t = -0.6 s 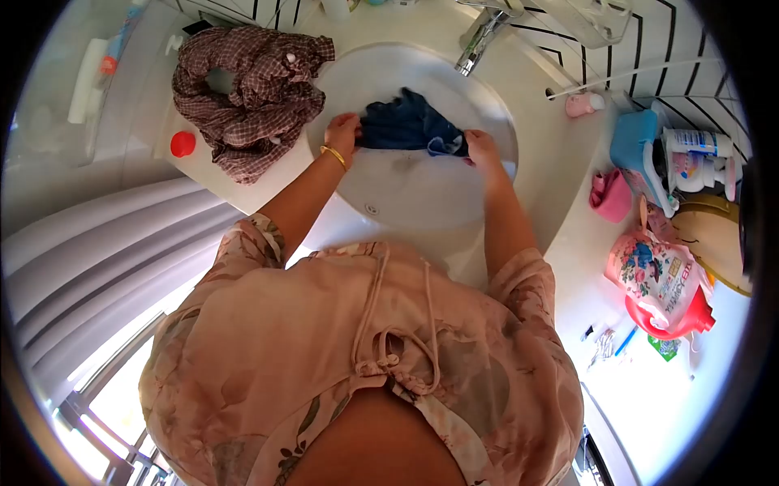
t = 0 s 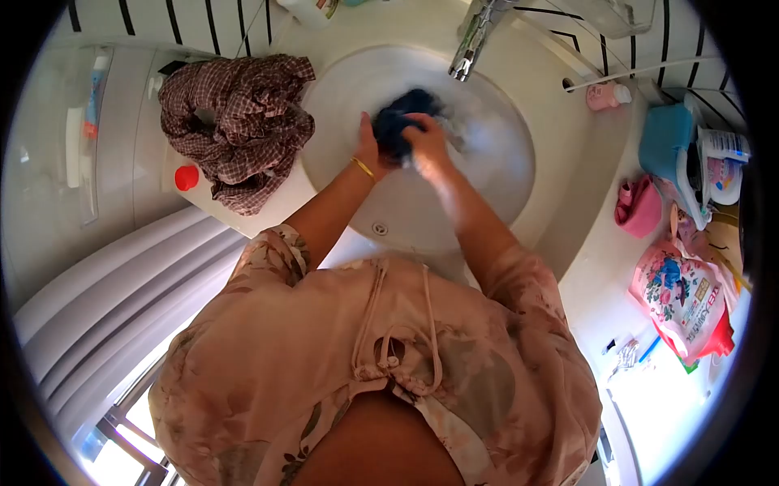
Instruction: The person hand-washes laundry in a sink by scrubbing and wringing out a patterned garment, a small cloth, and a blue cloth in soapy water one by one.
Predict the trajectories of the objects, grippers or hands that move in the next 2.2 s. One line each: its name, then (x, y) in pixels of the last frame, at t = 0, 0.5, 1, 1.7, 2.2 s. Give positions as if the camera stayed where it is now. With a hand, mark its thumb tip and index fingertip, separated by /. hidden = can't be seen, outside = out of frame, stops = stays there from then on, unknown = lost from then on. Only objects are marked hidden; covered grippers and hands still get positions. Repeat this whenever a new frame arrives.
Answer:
dark blue cloth: (399, 123) (418, 141) (389, 115) (370, 128) (404, 136)
left hand: (367, 113)/(395, 123) (402, 123)/(404, 122) (380, 107)/(399, 107) (371, 122)/(380, 110) (380, 115)/(390, 130)
right hand: (404, 131)/(406, 119) (446, 112)/(455, 117) (369, 121)/(381, 127) (357, 145)/(366, 139) (426, 119)/(427, 122)

